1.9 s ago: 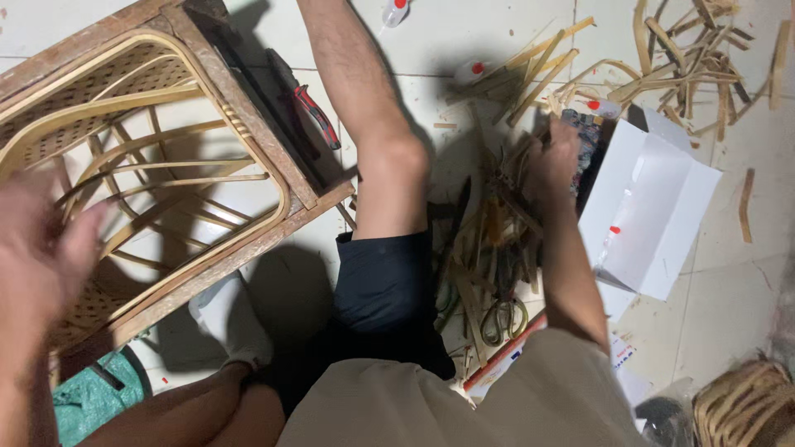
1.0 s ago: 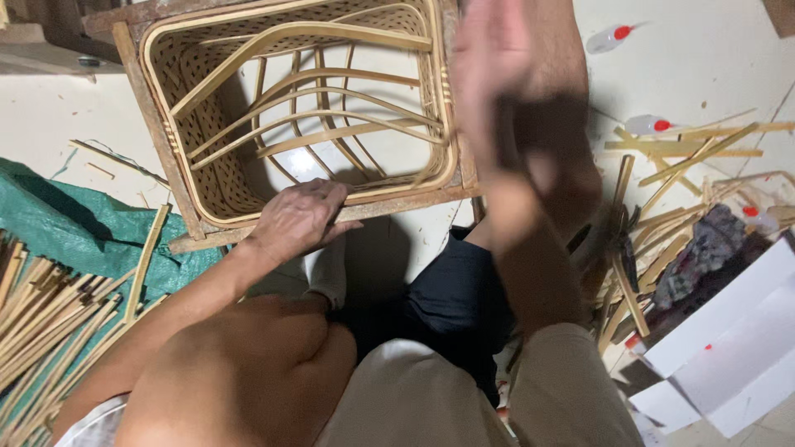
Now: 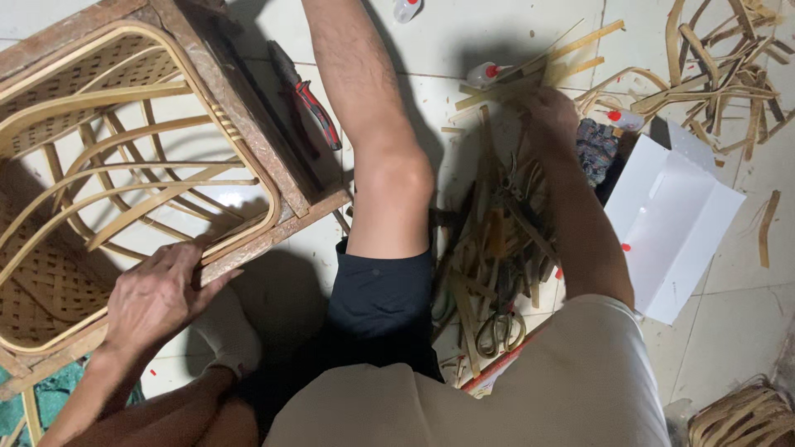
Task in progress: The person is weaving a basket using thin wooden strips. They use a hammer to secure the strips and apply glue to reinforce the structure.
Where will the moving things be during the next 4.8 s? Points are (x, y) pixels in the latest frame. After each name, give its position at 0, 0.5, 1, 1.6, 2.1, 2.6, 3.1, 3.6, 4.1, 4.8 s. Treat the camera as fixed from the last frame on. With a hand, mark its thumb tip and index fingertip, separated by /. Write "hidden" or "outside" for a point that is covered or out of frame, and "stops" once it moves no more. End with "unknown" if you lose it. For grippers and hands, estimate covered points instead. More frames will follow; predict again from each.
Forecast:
woven basket in wooden frame: (124, 186) (112, 193) (108, 192) (103, 199) (103, 199) (103, 199) (105, 175) (140, 169) stops
thin bamboo strip: (528, 89) (425, 167) (232, 166) (235, 156) (218, 164) (191, 102) stops
thin bamboo strip: hidden hidden hidden hidden hidden (548, 69) (402, 108) (171, 170) (175, 162) (198, 177)
left hand: (228, 275)/(194, 250) (255, 266)/(230, 247) (240, 263)/(218, 240) (113, 84)/(102, 41) (94, 92)/(94, 54) (166, 197)/(104, 116) (208, 285)/(171, 245) (220, 271)/(201, 258) (90, 205)/(88, 200) (47, 105)/(62, 63)
right hand: (522, 107)/(524, 98) (385, 18)/(378, 1) (155, 45)/(144, 4) (149, 91)/(135, 68) (146, 112)/(134, 86) (501, 75)/(506, 60) (501, 62)/(503, 58) (37, 52)/(11, 21) (60, 80)/(45, 39) (102, 121)/(93, 86)

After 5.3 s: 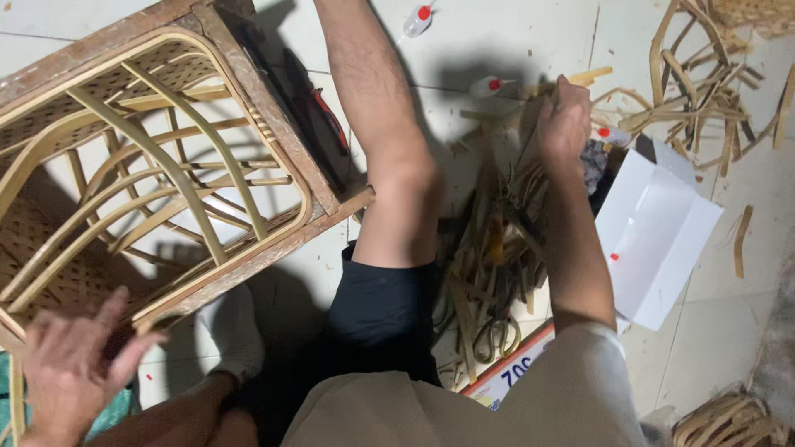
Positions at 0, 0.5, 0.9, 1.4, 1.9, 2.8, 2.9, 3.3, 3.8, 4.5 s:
woven basket in wooden frame: (143, 186) (112, 176) (122, 183) (127, 175) (100, 189) (100, 189) (100, 189) (93, 194) (100, 180) (94, 189)
thin bamboo strip: (574, 81) (493, 145) (409, 211) (128, 208) (145, 191) (101, 175) stops
thin bamboo strip: hidden hidden hidden hidden hidden hidden hidden outside outside (65, 239)
left hand: (146, 330)/(111, 294) (162, 323)/(127, 287) (154, 326)/(117, 299) (145, 322)/(113, 298) outside (44, 271)/(28, 257) (100, 327)/(70, 301) (114, 348)/(81, 326) (133, 343)/(99, 324) (117, 336)/(80, 306)
right hand: (552, 98)/(558, 72) (577, 83)/(583, 65) (358, 64)/(353, 28) (8, 98)/outside (41, 123)/(43, 97) outside (462, 1)/outside (446, 23)/(451, 19) (457, 14)/(469, 21) outside

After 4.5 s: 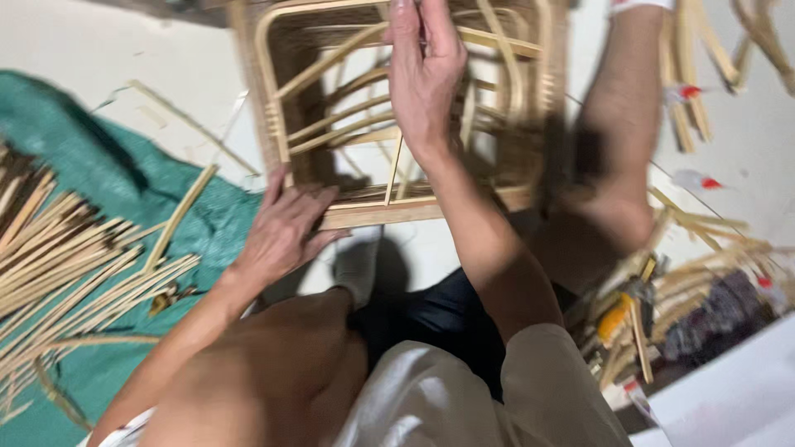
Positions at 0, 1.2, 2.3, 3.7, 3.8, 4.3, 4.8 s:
woven basket in wooden frame: (397, 106) (428, 90) (411, 93) (393, 100) (398, 95) (403, 99) (389, 84)
ball-peen hammer: hidden hidden hidden (580, 311) (595, 325) (478, 260) (432, 217)
thin bamboo strip: (399, 143) (381, 120) (356, 91) stops
left hand: (340, 231)/(331, 192) (315, 24)/outside (352, 233)/(351, 198) (326, 232)/(348, 205) (320, 231)/(348, 206) (306, 229)/(347, 207) (293, 210)/(294, 189)
right hand: outside (351, 33)/(347, 13) (654, 298)/(664, 284) (570, 300)/(575, 302) (581, 309)/(581, 311) (471, 283)/(471, 286) (430, 240)/(428, 231)

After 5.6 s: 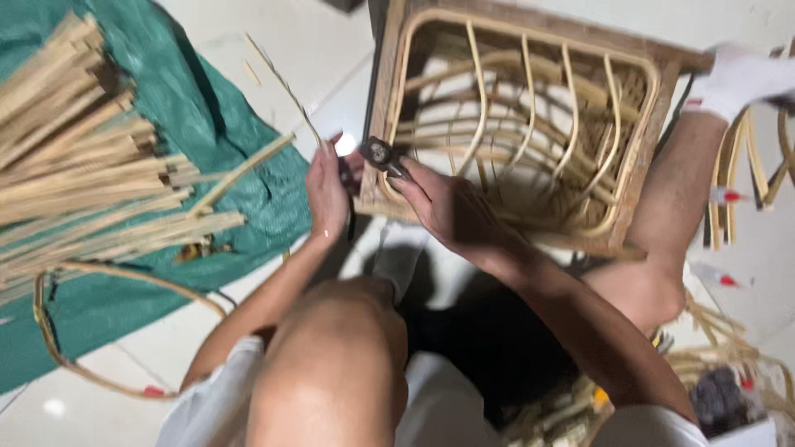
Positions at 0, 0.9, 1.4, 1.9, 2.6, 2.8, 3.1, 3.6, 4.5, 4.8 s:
woven basket in wooden frame: (519, 130) (501, 129) (497, 126) (487, 129) (474, 117) (474, 125) (510, 122) (524, 106) (526, 119) (531, 132)
ball-peen hammer: (397, 170) outside outside (641, 23) (661, 36) (649, 63) (726, 169) (671, 248) (628, 272) (581, 303)
thin bamboo strip: (616, 124) (616, 124) (616, 124) (616, 124) (562, 166) (554, 194) (531, 209) (510, 186) (508, 185) (516, 194)
thin bamboo strip: (575, 114) (575, 114) (575, 114) (575, 114) (525, 145) (526, 164) (534, 165) (522, 146) (526, 143) (534, 152)
thin bamboo strip: (532, 106) (532, 106) (532, 106) (532, 106) (494, 123) (503, 129) (538, 123) (549, 109) (564, 107) (590, 127)
thin bamboo strip: (482, 99) (482, 99) (482, 99) (482, 99) (458, 96) (473, 93) (544, 69) (568, 61) hidden hidden
left hand: (323, 144)/(342, 136) (379, 150)/(353, 89) (374, 144)/(356, 84) (371, 144)/(356, 86) (367, 102)/(368, 31) (379, 81)/(384, 6) (446, 32)/outside (449, 117)/(445, 67) (447, 109)/(439, 60) (431, 204)/(422, 151)
right hand: (398, 181)/(395, 160) (438, 7)/(432, 36) (542, 3)/(516, 21) (649, 35)/(612, 61) (667, 54)/(635, 72) (653, 76)/(630, 101) (713, 157)/(718, 158) (663, 235)/(657, 233) (616, 284)/(622, 260) (574, 313)/(568, 306)

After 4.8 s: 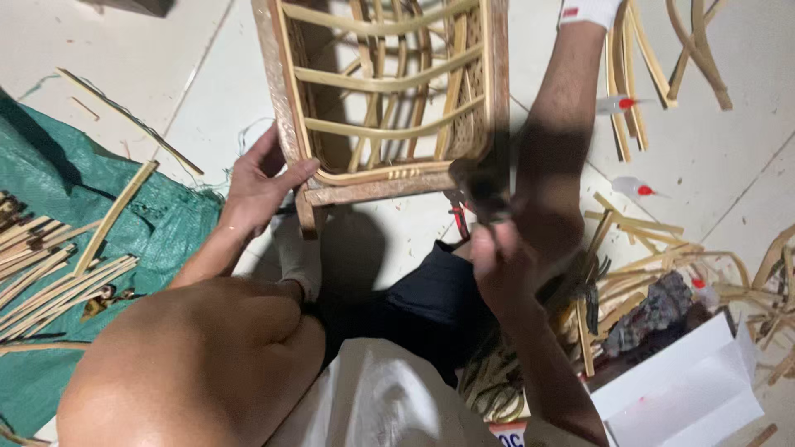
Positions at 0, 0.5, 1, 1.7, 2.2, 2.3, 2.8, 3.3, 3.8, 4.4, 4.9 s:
woven basket in wooden frame: (385, 68) (386, 75) (389, 73) (372, 28) (372, 28) (352, 22) (350, 18) (340, 19) (366, 55) (353, 71) (342, 81)
ball-peen hammer: (489, 217) (403, 214) (509, 210) (334, 193) (266, 48) (256, 18) outside (513, 90) (540, 229) (476, 211) (477, 197)
thin bamboo strip: (395, 134) (347, 127) (347, 127) (347, 127) (347, 127) (347, 127) (347, 127) (347, 127) (341, 121) (330, 143) (330, 143)
thin bamboo strip: (388, 84) (392, 90) (392, 90) (392, 90) (392, 90) (392, 90) (392, 90) (392, 90) (350, 73) (336, 96) (336, 96)
thin bamboo strip: (379, 29) outside outside outside outside outside outside outside (370, 19) (345, 46) (345, 46)
left hand: (310, 169)/(289, 122) (313, 175)/(290, 130) (354, 216)/(354, 176) (233, 151)/(235, 132) (270, 154)/(270, 133) (284, 157)/(270, 129) (293, 155)/(269, 119) (318, 187)/(316, 144) (288, 178)/(280, 142) (327, 203)/(332, 156) (335, 210)/(336, 171)
right hand: (484, 229)/(480, 224) (408, 237)/(414, 208) (509, 233)/(515, 231) (346, 216)/(343, 190) (259, 65)/(256, 47) (254, 28)/(253, 9) outside (508, 75)/(496, 71) (557, 200)/(512, 215) (473, 177)/(445, 197) (472, 184)/(453, 197)

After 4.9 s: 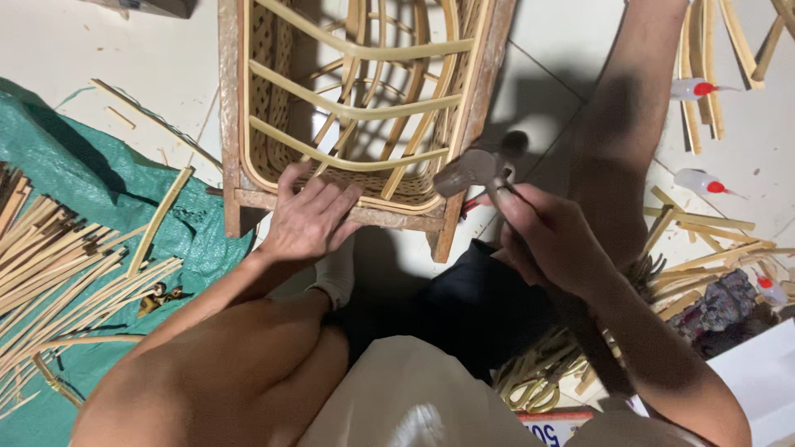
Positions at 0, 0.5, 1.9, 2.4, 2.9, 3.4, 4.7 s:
woven basket in wooden frame: (360, 93) (361, 91) (360, 66) (377, 31) (351, 16) (337, 20) (347, 84)
ball-peen hammer: (515, 217) (474, 242) (396, 246) (557, 152) outside (558, 14) (546, 106)
red-handled pliers: (472, 205) (472, 205) (472, 205) (472, 205) (472, 205) (472, 205) (454, 214)
left hand: (360, 220)/(360, 181) (365, 215)/(366, 177) (253, 161)/(237, 136) (310, 200)/(280, 160) (318, 208)/(285, 152) (315, 205)/(282, 152) (337, 194)/(336, 218)
right hand: (510, 203)/(488, 213) (471, 260)/(477, 233) (407, 271)/(412, 244) (543, 152)/(544, 162) outside outside (464, 227)/(485, 225)

